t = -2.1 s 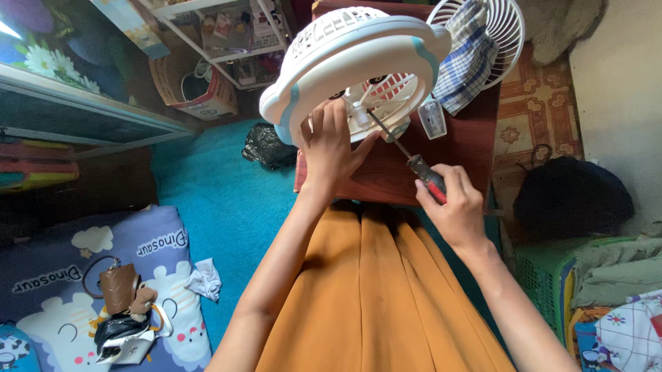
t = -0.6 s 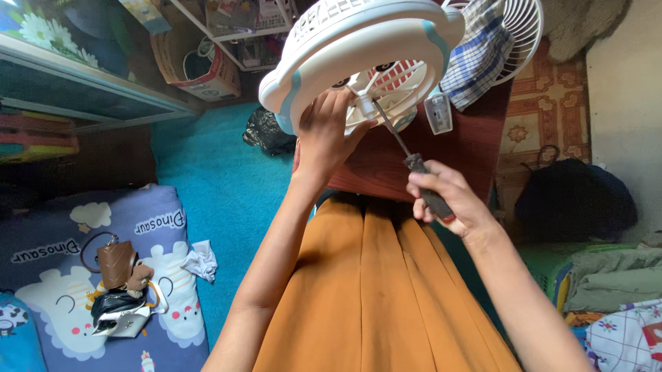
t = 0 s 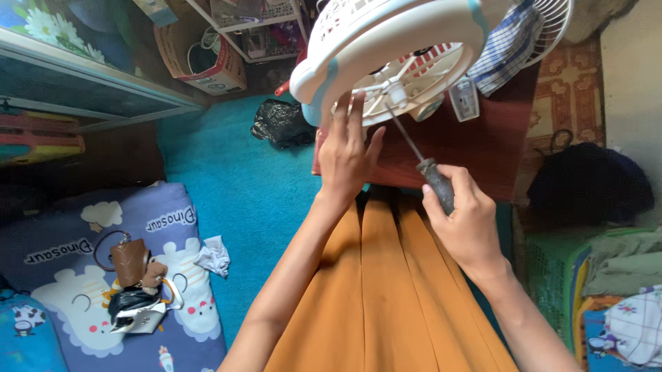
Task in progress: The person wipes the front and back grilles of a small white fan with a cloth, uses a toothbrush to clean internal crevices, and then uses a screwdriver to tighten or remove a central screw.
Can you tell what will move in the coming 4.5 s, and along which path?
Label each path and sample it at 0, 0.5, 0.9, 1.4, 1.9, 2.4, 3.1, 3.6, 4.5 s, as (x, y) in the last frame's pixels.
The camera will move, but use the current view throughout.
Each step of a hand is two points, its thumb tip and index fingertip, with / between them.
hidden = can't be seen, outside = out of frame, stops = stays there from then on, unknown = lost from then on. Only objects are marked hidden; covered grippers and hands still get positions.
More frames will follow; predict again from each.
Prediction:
small white fan with blue trim: (393, 54) (399, 58) (398, 62) (399, 62) (398, 65) stops
left hand: (381, 130)/(359, 95) (372, 109)/(372, 78) (360, 107)/(374, 81) (359, 109)/(373, 82) (360, 110)/(373, 83) (361, 109)/(371, 84) (365, 113)/(377, 81) stops
right hand: (427, 187)/(440, 170) (424, 184)/(435, 167) (425, 184)/(437, 167) (431, 182)/(442, 160) (432, 181)/(443, 160) (439, 180)/(443, 159) (443, 170)/(429, 182) (429, 169)/(426, 175) (424, 170)/(412, 184)

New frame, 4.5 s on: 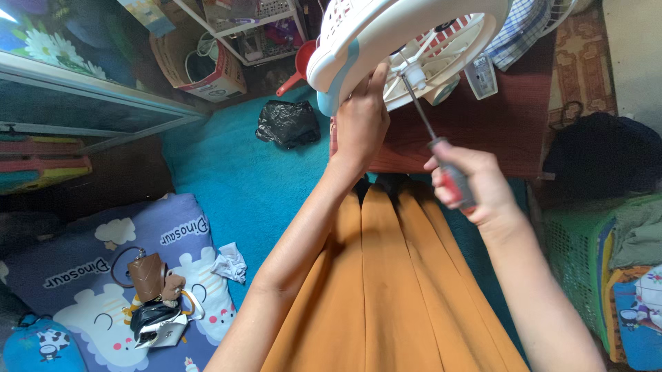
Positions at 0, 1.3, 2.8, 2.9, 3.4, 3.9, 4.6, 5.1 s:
right hand: (442, 146)/(430, 163) (435, 162)/(449, 156) (430, 158)/(449, 159) (433, 150)/(434, 160) (429, 174)/(444, 153) (434, 158)/(450, 142) (432, 165)/(444, 157) (426, 161)/(442, 143)

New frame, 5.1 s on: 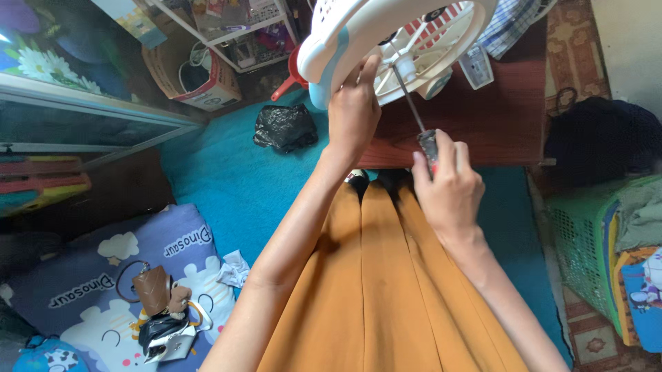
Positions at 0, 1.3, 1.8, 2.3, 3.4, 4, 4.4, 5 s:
screwdriver with black and red handle: (424, 133) (448, 114) (449, 108) (448, 109) (446, 116) (456, 105) (452, 116) (443, 116)
small white fan with blue trim: (396, 38) (384, 28) (385, 29) stops
left hand: (366, 85)/(376, 58) (403, 75)/(378, 43) (406, 75)/(382, 44) (406, 74)/(383, 49) (408, 81)/(389, 56) (406, 80)/(386, 56) (407, 83)/(388, 62) (406, 85)/(385, 63)
right hand: (422, 151)/(437, 132) (449, 133)/(460, 104) (450, 129)/(458, 100) (451, 128)/(461, 100) (446, 133)/(453, 113) (457, 124)/(476, 102) (454, 116)/(452, 123) (447, 128)/(460, 119)

